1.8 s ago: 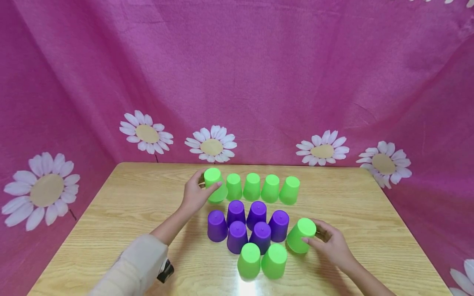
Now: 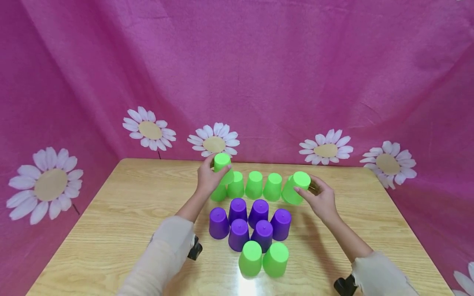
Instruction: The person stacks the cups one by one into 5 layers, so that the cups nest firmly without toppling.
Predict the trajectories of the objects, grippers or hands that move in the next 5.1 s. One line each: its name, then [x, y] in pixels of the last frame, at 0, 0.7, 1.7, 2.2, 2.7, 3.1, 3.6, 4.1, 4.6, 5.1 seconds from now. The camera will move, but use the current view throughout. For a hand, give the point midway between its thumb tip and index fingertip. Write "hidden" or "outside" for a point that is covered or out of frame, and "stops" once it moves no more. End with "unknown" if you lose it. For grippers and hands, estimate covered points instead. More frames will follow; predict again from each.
green plastic cup: [296, 187] [289, 173] [287, 170] stops
left hand: [229, 159] [230, 159] [229, 159] [229, 159] [219, 161] [213, 166] [217, 178] [221, 193] [227, 206] [234, 225]
right hand: [300, 180] [292, 166] [291, 162] [290, 163] [300, 167] [305, 176] [300, 188] [296, 203] [289, 221] [285, 237]

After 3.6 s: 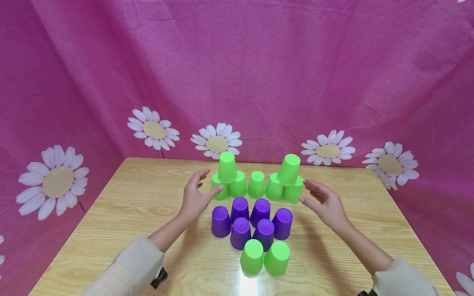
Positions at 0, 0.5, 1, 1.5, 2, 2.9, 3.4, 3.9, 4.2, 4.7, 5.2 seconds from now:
green plastic cup: [252, 257] [252, 257] [252, 257] [252, 257] [252, 257] [253, 256] [252, 256] [253, 255] [253, 253] [252, 246] [250, 238]
green plastic cup: [277, 257] [277, 257] [277, 257] [277, 257] [277, 257] [277, 257] [277, 257] [279, 256] [281, 252] [281, 248] [281, 240]
left hand: [220, 177] [224, 192] [229, 205] [236, 223] [246, 240] [255, 248] [257, 248] [257, 248] [257, 246] [256, 239] [253, 230]
right hand: [302, 188] [298, 202] [290, 220] [287, 236] [282, 244] [280, 250] [280, 250] [281, 248] [283, 243] [283, 240] [284, 232]

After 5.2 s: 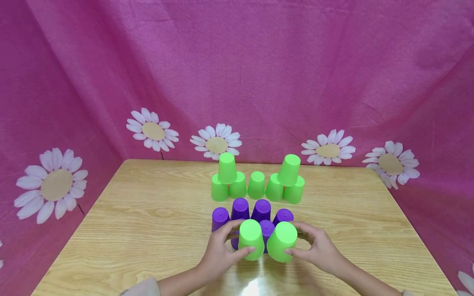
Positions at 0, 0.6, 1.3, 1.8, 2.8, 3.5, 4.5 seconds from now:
green plastic cup: [251, 239] [245, 222] [245, 208] [247, 197] [247, 176] [250, 172] [250, 168]
green plastic cup: [282, 241] [285, 220] [281, 205] [279, 193] [274, 177] [269, 173] [268, 169]
left hand: [254, 232] [247, 216] [248, 202] [249, 190] [250, 171] [252, 168] [250, 161]
right hand: [285, 233] [288, 213] [284, 198] [282, 188] [276, 173] [271, 169] [272, 162]

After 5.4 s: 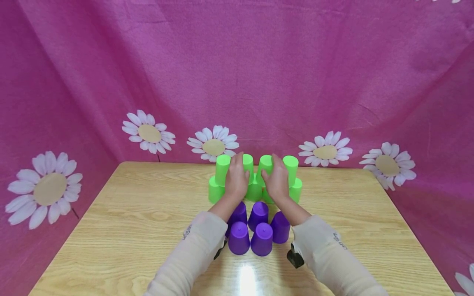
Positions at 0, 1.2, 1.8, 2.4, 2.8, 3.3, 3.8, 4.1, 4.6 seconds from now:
left hand: [247, 161] [251, 157] [247, 171] [238, 189] [233, 199] [229, 209] [226, 214] stops
right hand: [269, 161] [272, 159] [278, 170] [277, 191] [279, 200] [280, 210] [282, 214] [282, 215] [281, 219]

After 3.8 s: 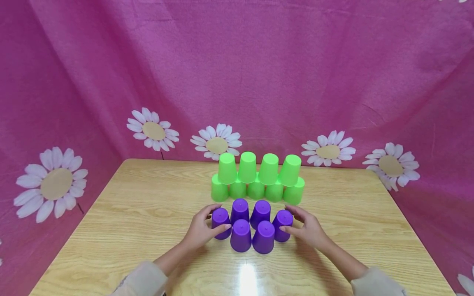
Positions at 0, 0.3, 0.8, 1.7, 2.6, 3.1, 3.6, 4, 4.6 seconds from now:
purple plastic cup: [221, 224] [221, 223] [221, 223] [218, 221] [216, 210] [217, 204] [218, 197] [219, 189] [224, 171]
purple plastic cup: [282, 225] [282, 225] [283, 226] [284, 222] [287, 210] [288, 199] [287, 190] [285, 182] [279, 170]
left hand: [229, 212] [227, 212] [227, 215] [223, 214] [220, 204] [221, 198] [222, 192] [223, 183] [228, 167]
right hand: [284, 213] [284, 214] [283, 218] [286, 214] [290, 203] [290, 194] [290, 185] [289, 178] [283, 166]

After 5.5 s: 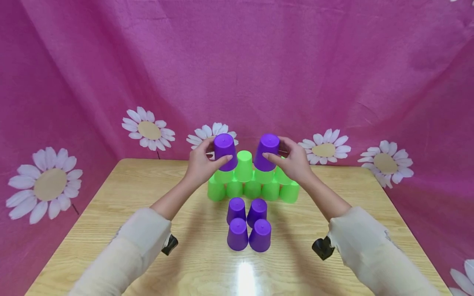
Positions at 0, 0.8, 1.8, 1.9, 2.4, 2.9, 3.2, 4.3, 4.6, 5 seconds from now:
purple plastic cup: [225, 152] [230, 144] stops
purple plastic cup: [267, 152] [260, 146] [257, 143] stops
left hand: [229, 148] [234, 139] [235, 138] [236, 138] [236, 140] [228, 138] [222, 140] [213, 173] [216, 185] [223, 199]
right hand: [270, 147] [264, 140] [260, 138] [260, 138] [265, 141] [277, 144] [281, 150] [282, 181] [281, 190] [278, 201]

